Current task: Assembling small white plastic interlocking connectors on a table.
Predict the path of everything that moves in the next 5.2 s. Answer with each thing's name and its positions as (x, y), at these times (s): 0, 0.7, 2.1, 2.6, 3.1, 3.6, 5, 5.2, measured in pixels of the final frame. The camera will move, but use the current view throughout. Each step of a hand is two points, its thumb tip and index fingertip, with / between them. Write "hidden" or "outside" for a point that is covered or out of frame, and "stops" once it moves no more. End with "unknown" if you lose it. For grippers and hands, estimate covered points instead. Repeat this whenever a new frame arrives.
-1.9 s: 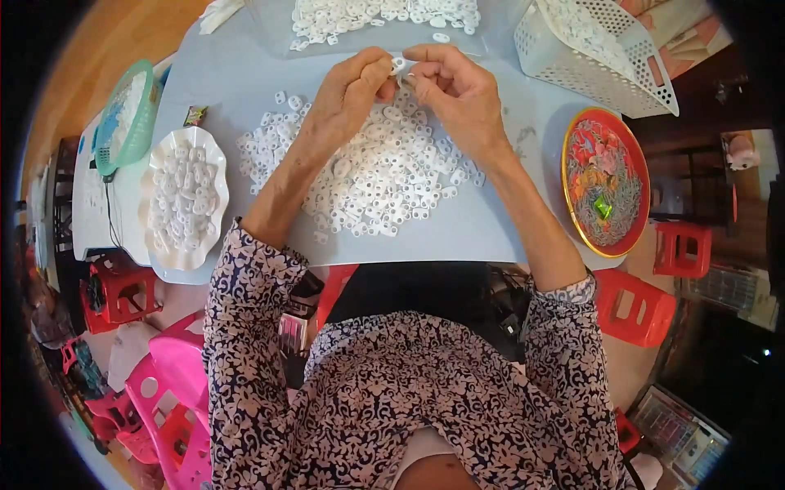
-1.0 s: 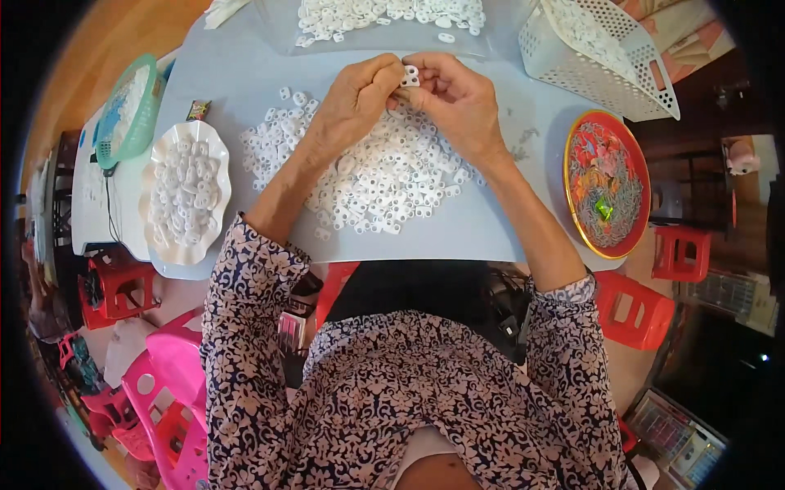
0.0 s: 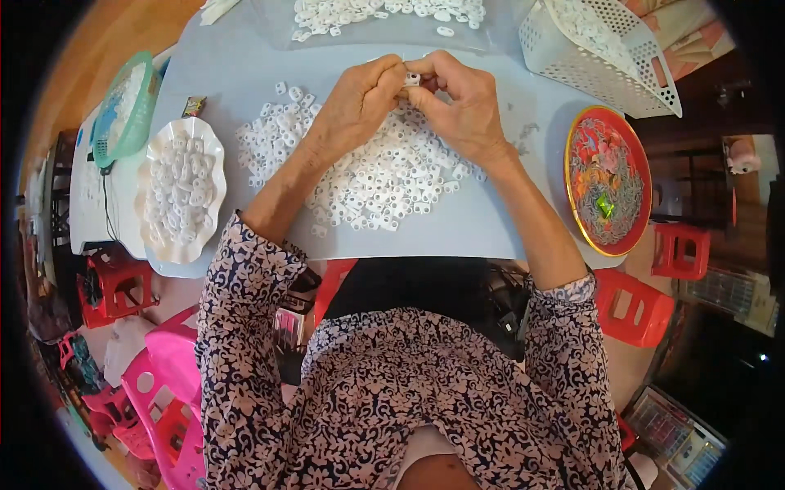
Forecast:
left hand: (398, 68)/(392, 91) (395, 72)/(397, 92) (367, 46)/(374, 65) (386, 62)/(393, 68) (392, 70)/(398, 75) (388, 69)/(394, 72) (398, 76)/(398, 83) (400, 77)/(400, 85)
right hand: (401, 92)/(414, 76) (420, 77)/(414, 68) (415, 81)/(415, 75) (412, 60)/(407, 66) (413, 64)/(408, 68) (477, 58)/(473, 60) (512, 102)/(512, 98) (494, 77)/(493, 70)

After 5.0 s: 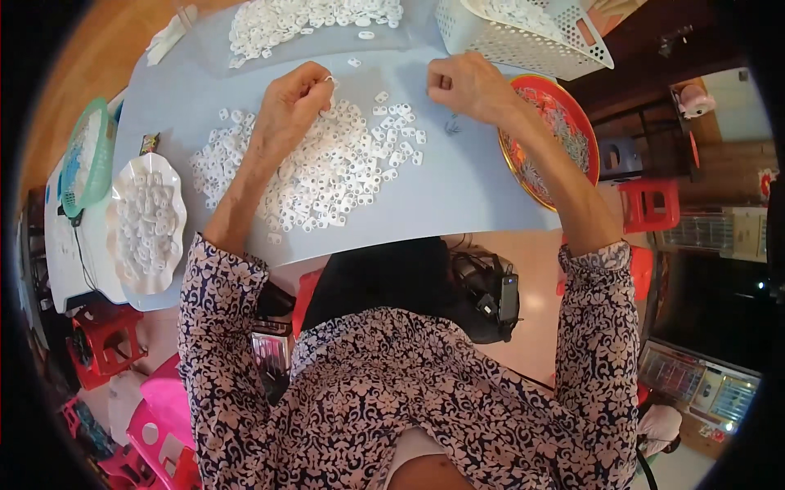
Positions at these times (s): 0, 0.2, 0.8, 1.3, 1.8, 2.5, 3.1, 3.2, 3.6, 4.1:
small white plastic connector insert: (330, 80) (334, 81) (334, 81) (332, 83) (332, 82) (342, 86) (346, 85) (346, 84) (342, 84) hidden
right hand: (440, 87)/(441, 84) (420, 68)/(418, 62) (412, 57)/(410, 49) (409, 57)/(414, 59) (370, 70)/(366, 69) (354, 78)/(349, 65) (354, 75)/(353, 80) (352, 77)/(354, 81) (356, 75)/(354, 82) (344, 83)/(346, 92)

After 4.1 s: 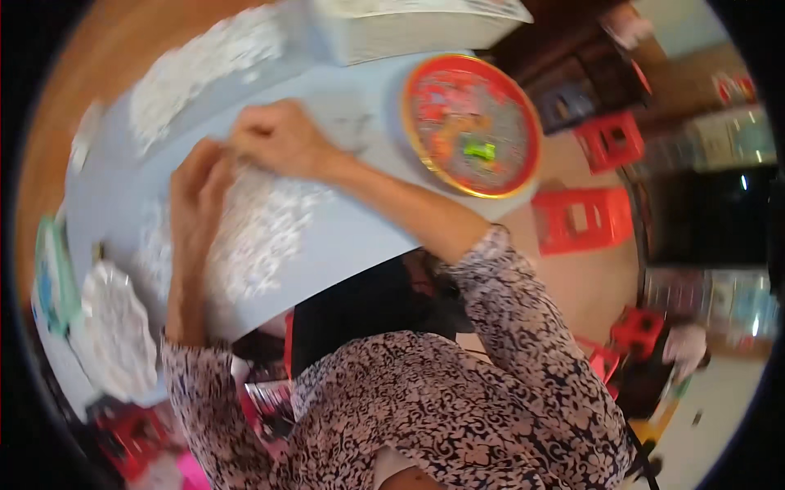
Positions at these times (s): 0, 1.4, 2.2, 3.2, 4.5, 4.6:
white oval plastic connector shell: (250, 77) (250, 77) hidden (249, 113) (251, 118) (254, 120)
left hand: (253, 138)/(256, 146) (263, 132)/(270, 135) (286, 64)/(287, 59) (252, 110)/(267, 121) (255, 114)/(263, 138) (254, 115)/(262, 139)
right hand: (267, 120)/(272, 129) (271, 115)/(274, 121) (303, 74)/(301, 78) (285, 115)/(273, 95) (280, 120)/(267, 98) (277, 125)/(265, 101)

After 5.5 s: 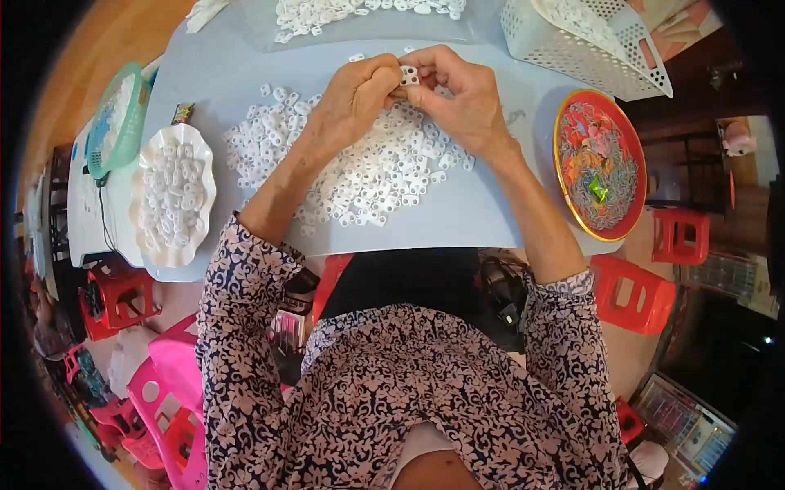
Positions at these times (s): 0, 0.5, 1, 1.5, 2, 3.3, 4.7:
white oval plastic connector shell: (408, 75) (412, 79) (413, 79) (408, 64) (395, 51) (383, 41) (408, 58)
left hand: (390, 70)/(387, 92) (392, 75)/(384, 98) (394, 77)/(389, 99) (390, 68)/(392, 89) (384, 61)/(386, 76) (370, 48)/(381, 66) (390, 62)/(397, 84)
right hand: (402, 91)/(406, 66) (404, 95)/(412, 77) (404, 95)/(409, 75) (411, 78)/(406, 57) (407, 83)/(405, 88) (410, 82)/(410, 91) (416, 77)/(414, 87)

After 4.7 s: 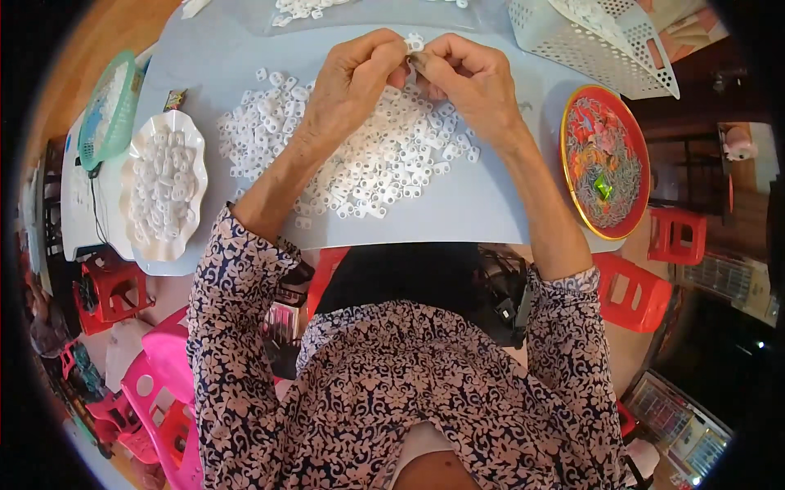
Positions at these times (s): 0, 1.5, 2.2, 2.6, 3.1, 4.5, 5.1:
white oval plastic connector shell: (413, 43) (414, 57) (418, 61) (417, 62) (417, 63) hidden hidden
left hand: (395, 46)/(401, 69) (397, 54)/(394, 74) (400, 56)/(394, 77) (401, 56)/(395, 79) (399, 59)/(395, 81) (388, 55)/(390, 68) (373, 31)/(383, 43)
right hand: (422, 63)/(419, 74) (410, 78)/(409, 45) (410, 77)/(415, 51) unknown

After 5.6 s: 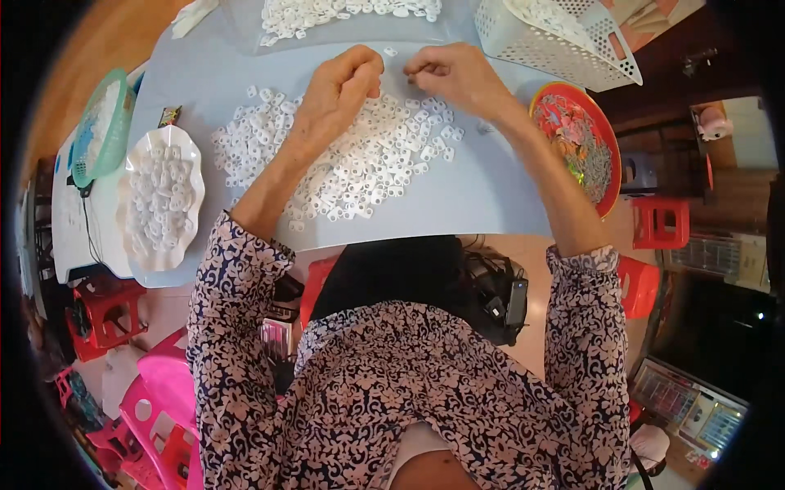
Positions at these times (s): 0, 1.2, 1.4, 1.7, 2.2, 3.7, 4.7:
left hand: (371, 64)/(376, 75) (382, 80)/(382, 86) (383, 77)/(386, 83) (384, 77)/(387, 83) (374, 77)/(376, 87) (384, 87)/(383, 96) (388, 89)/(382, 96)
right hand: (417, 87)/(415, 79) (402, 71)/(398, 72) (400, 74)/(395, 73) (399, 68)/(394, 73) (471, 73)/(471, 75) (407, 82)/(402, 79) (405, 76)/(402, 60)

